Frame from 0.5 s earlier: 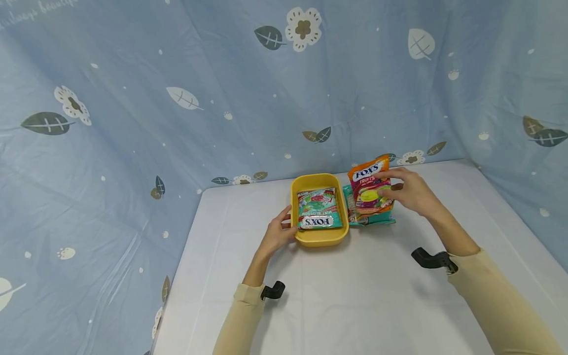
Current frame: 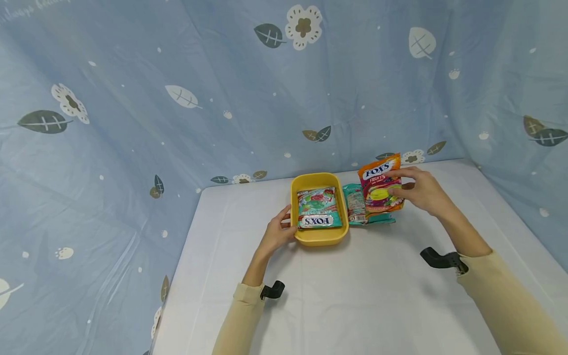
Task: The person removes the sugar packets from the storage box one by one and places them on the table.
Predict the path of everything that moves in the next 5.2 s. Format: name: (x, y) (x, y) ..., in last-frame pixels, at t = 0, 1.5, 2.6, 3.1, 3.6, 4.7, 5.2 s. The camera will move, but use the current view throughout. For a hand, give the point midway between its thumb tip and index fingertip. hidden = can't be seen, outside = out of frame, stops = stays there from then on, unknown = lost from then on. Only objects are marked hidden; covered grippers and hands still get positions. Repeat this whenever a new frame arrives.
orange Fox's fruit candy packet: (382, 185) (403, 188) (411, 191) (410, 195) (408, 197) stops
right hand: (389, 183) (410, 184) (418, 185) (416, 190) stops

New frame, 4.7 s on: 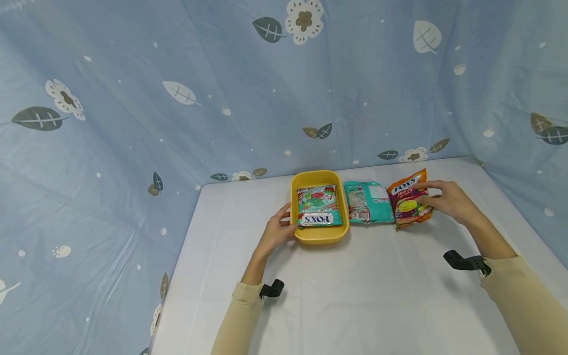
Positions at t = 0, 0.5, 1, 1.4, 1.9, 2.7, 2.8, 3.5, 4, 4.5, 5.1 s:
right hand: (416, 193) (418, 193) (421, 195) (422, 198) (425, 201) (423, 205) (424, 206) (425, 206) (422, 203) (411, 200) (398, 198)

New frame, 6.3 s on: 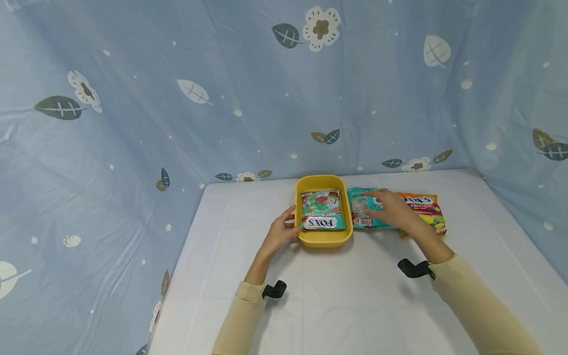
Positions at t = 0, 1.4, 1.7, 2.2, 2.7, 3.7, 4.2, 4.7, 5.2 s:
right hand: (363, 204) (332, 204) (329, 204) (325, 206) (322, 209) (321, 213) (319, 213) stops

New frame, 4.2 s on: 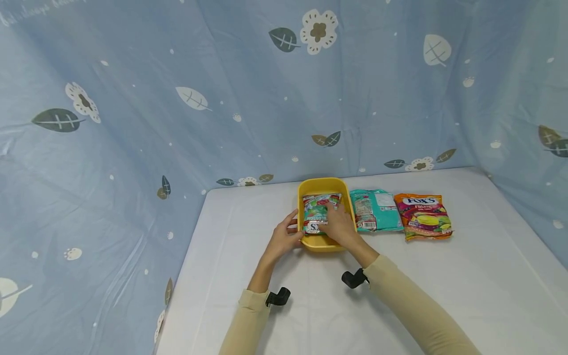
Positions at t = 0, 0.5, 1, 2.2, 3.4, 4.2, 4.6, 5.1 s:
right hand: (322, 216) (320, 216) (319, 217) (321, 216) (323, 212) (324, 209) stops

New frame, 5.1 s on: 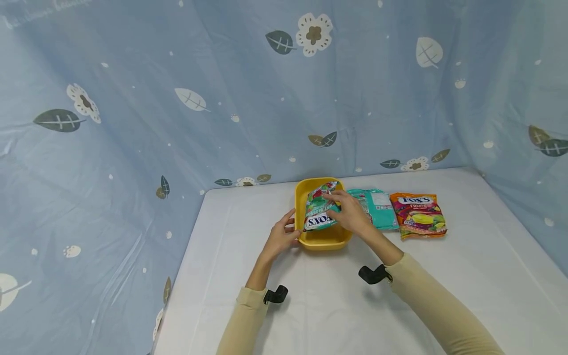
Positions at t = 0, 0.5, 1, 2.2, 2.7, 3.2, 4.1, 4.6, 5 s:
teal Fox's mint candy packet: (323, 206) (327, 204) (329, 202) (344, 206) (351, 208) (357, 214) (370, 222) (376, 230) (378, 236)
right hand: (324, 205) (328, 202) (332, 200) (348, 203) (356, 207) (362, 213) (376, 223) (383, 228) (386, 235)

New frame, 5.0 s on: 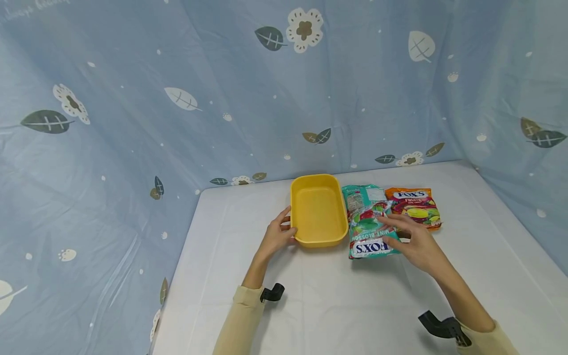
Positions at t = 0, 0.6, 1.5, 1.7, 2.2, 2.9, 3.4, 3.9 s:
teal Fox's mint candy packet: (373, 232) (374, 238) (374, 248) stops
right hand: (380, 231) (381, 239) (380, 248) (381, 248) (385, 251) stops

